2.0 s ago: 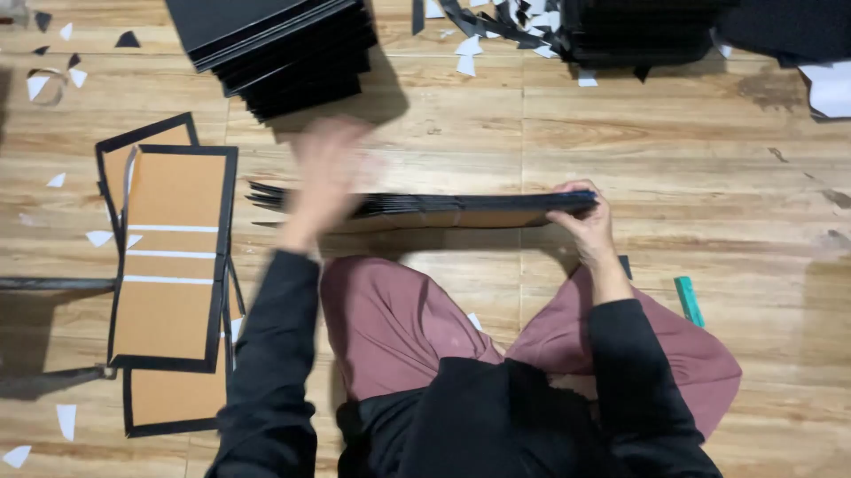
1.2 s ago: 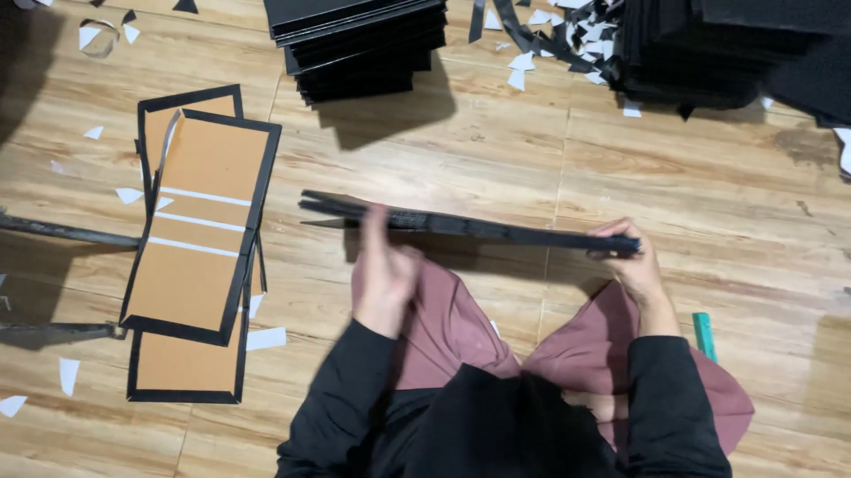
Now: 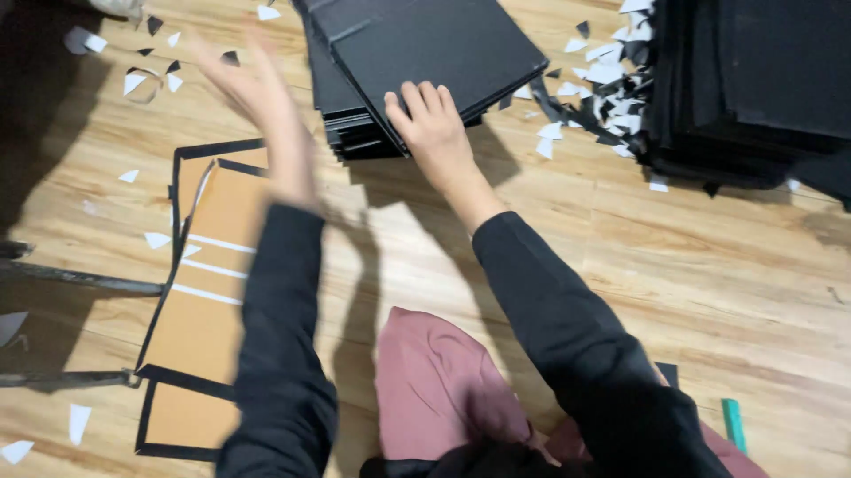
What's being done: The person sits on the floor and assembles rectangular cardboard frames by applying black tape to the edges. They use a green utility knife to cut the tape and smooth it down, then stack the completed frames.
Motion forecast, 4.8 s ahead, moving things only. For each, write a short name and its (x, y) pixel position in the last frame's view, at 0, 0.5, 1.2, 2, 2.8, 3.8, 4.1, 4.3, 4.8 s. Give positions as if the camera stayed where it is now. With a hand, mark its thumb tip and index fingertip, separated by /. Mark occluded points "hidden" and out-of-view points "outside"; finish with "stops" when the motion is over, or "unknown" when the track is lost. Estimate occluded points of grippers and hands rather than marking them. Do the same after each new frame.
bundle of black covered boards: (412, 40) (408, 73) (395, 74) (403, 78) stops
left hand: (247, 31)/(185, 32) (408, 131)/(400, 142) (354, 126)/(327, 114) (407, 142)/(376, 77) (620, 436)/(641, 396) (623, 444)/(593, 446) (617, 451)/(617, 429) (603, 271)/(610, 235) (444, 105)/(413, 60)
right hand: (408, 107)/(393, 98) (447, 136)/(421, 73) (489, 93)/(503, 83) (634, 355)/(653, 360) (663, 418)/(692, 389) (625, 467)/(637, 462) (621, 433)/(626, 436) (637, 391)/(639, 384) (705, 398)/(755, 418)

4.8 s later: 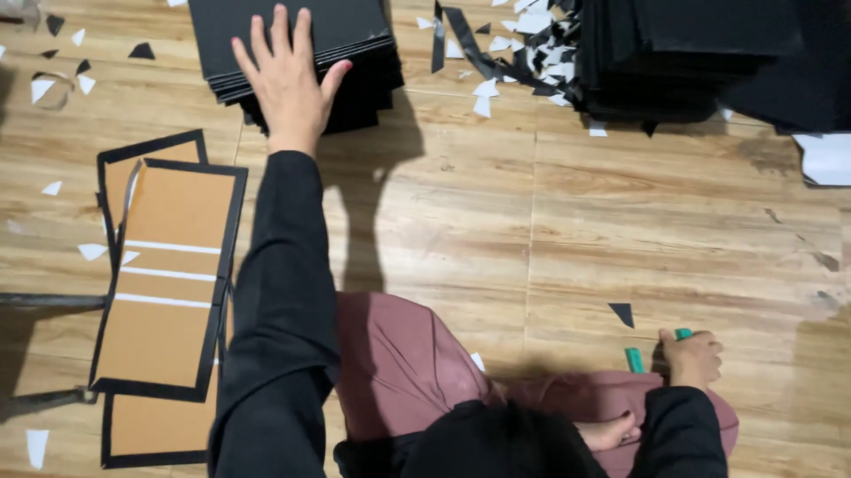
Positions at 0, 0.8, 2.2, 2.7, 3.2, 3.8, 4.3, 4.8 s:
bundle of black covered boards: (293, 29) (293, 29) (293, 29) (293, 29) (298, 35) (307, 55) (303, 3) outside
green utility knife: (683, 337) (735, 436) (732, 428) stops
left hand: (347, 59)/(303, 12) (342, 58)/(304, 11) outside (376, 77)/outside (298, 87)/(273, 40) (293, 141)/(296, 101) (386, 278)/(370, 235) (394, 278)/(381, 240)
right hand: (662, 329)/(709, 341) (718, 390)/(760, 382) (591, 289)/(627, 283) (582, 299)/(619, 294) (567, 307)/(596, 300) (396, 90)/(382, 115) (342, 10)/(344, 33) (541, 263)/(555, 257)

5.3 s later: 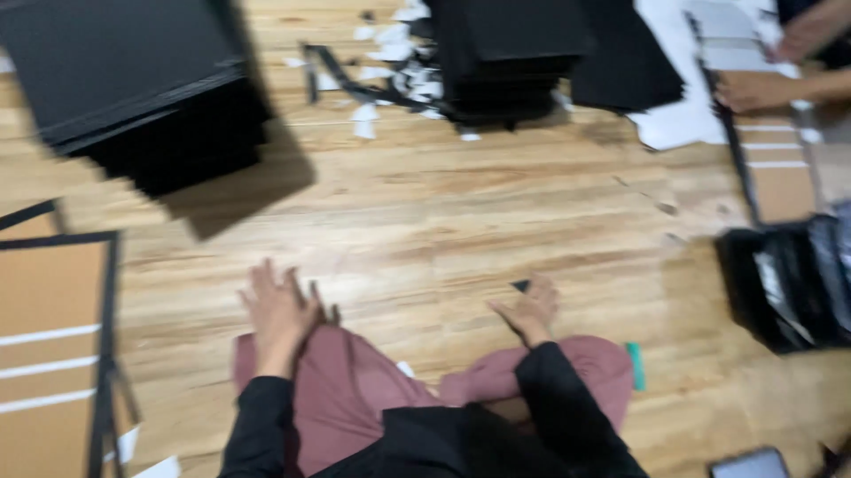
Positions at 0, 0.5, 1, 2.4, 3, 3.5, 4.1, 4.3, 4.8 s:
black-edged cardboard panel: (774, 153) (774, 153) (774, 153) (774, 153) (695, 180) (669, 185) (646, 214) (574, 217) (483, 175)
left hand: (317, 292)/(294, 271) (426, 261)/(402, 226) (187, 45)/(134, 17) (389, 227)/(353, 220) (482, 249)/(467, 217) (479, 247)/(465, 215) (443, 246)/(427, 225) (394, 288)/(392, 273) (445, 306)/(523, 319)
right hand: (491, 301)/(536, 275) (492, 299)/(539, 267) (489, 302)/(548, 263) (499, 343)/(495, 323) (627, 165)/(615, 117) (598, 192)/(582, 180) (600, 234)/(602, 214) (549, 221)/(563, 207) (577, 80)/(627, 91)

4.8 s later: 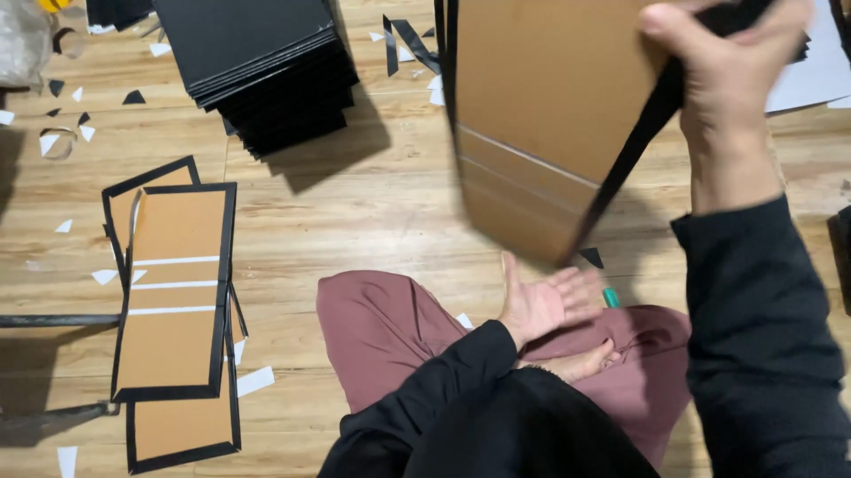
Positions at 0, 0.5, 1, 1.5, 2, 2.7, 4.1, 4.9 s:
green utility knife: (711, 351) (711, 351) (711, 351) (711, 351) (711, 351) (737, 313) (513, 248) (534, 249)
black-edged cardboard panel: (545, 119) (542, 147) (516, 207) (466, 208) (450, 206) (438, 199) (410, 209) (408, 212)
black-edged cardboard panel: hidden (621, 54) (580, 152) stops
left hand: (501, 254)/(578, 270) (452, 219)/(450, 215) (478, 248)/(444, 230) (427, 248)/(414, 231) (543, 218)/(552, 210) (522, 223)/(541, 199) (494, 214)/(506, 188) (491, 217)/(516, 196)
right hand: (643, 8)/(695, 13) (667, 181)/(674, 181) (610, 256)/(624, 260) (555, 242)/(578, 234) (582, 267)/(597, 242) (726, 307)/(737, 310) (513, 246)/(515, 234) (538, 251)/(542, 240)

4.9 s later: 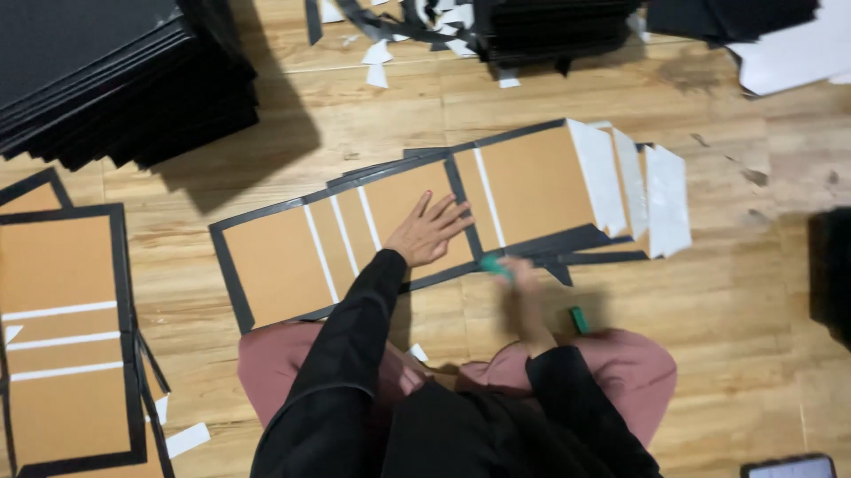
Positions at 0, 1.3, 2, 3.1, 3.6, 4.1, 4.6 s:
green utility knife: (496, 267) (574, 258) (569, 237) (536, 274) (505, 166) (533, 264) (599, 264)
black-edged cardboard panel: (346, 242) (260, 261) stops
black-edged cardboard panel: (492, 199) (441, 214) (417, 217) stops
black-edged cardboard panel: (605, 146) (605, 146) (605, 146) (605, 146) (605, 146) (605, 146) (551, 200)
left hand: (446, 241)/(474, 218) (562, 234)/(584, 233) (509, 247)/(535, 226) (500, 242)/(528, 216) (496, 250)/(510, 225) (492, 238)/(513, 212) (521, 266)/(538, 236)
right hand: (500, 274)/(505, 261) (540, 258)/(556, 253) (569, 241)/(575, 228) (532, 279)/(537, 267) (507, 178)/(512, 165) (532, 264)/(543, 255) (595, 257)/(600, 256)

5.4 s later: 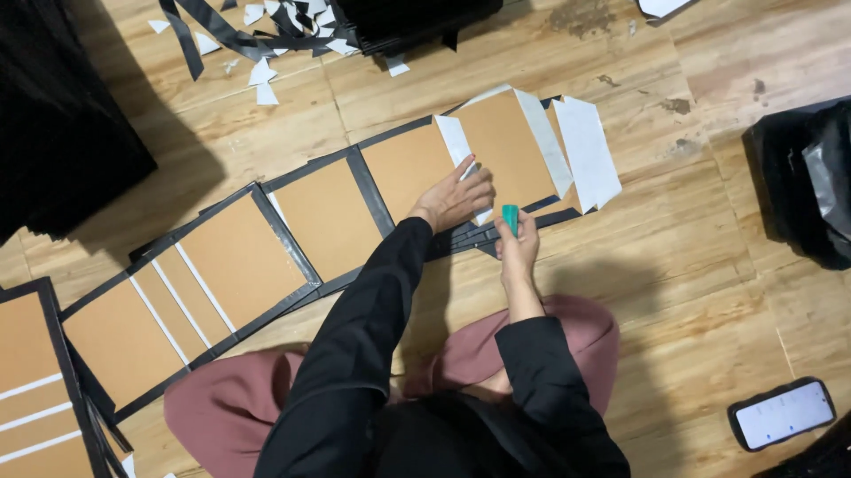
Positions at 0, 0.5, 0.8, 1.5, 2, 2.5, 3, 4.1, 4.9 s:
green utility knife: (509, 222) (509, 227) (500, 216) (432, 137) (456, 233) (441, 240) (366, 205) (557, 230) (563, 214)
black-edged cardboard panel: (406, 170) (400, 166) (394, 168) (393, 173) (392, 183) (392, 183) (392, 183) (373, 181) (367, 196)
black-edged cardboard panel: (505, 149) (505, 149) (505, 149) (505, 149) (505, 149) (505, 149) (505, 149) (478, 166) (458, 189)
left hand: (473, 205)/(486, 197) (458, 212)/(469, 194) (445, 225)/(461, 197) (441, 223)/(449, 199) (419, 217)/(412, 202) (394, 275)/(390, 242) (391, 277)/(375, 244) (431, 254)/(432, 216) (477, 247)/(470, 213)
right hand: (499, 218)/(511, 212) (517, 216)/(509, 214) (501, 222)/(501, 207) (437, 149)/(435, 133) (460, 241)/(460, 230) (439, 249)/(440, 230) (376, 218)/(371, 206) (556, 205)/(555, 212) (543, 211)/(557, 208)

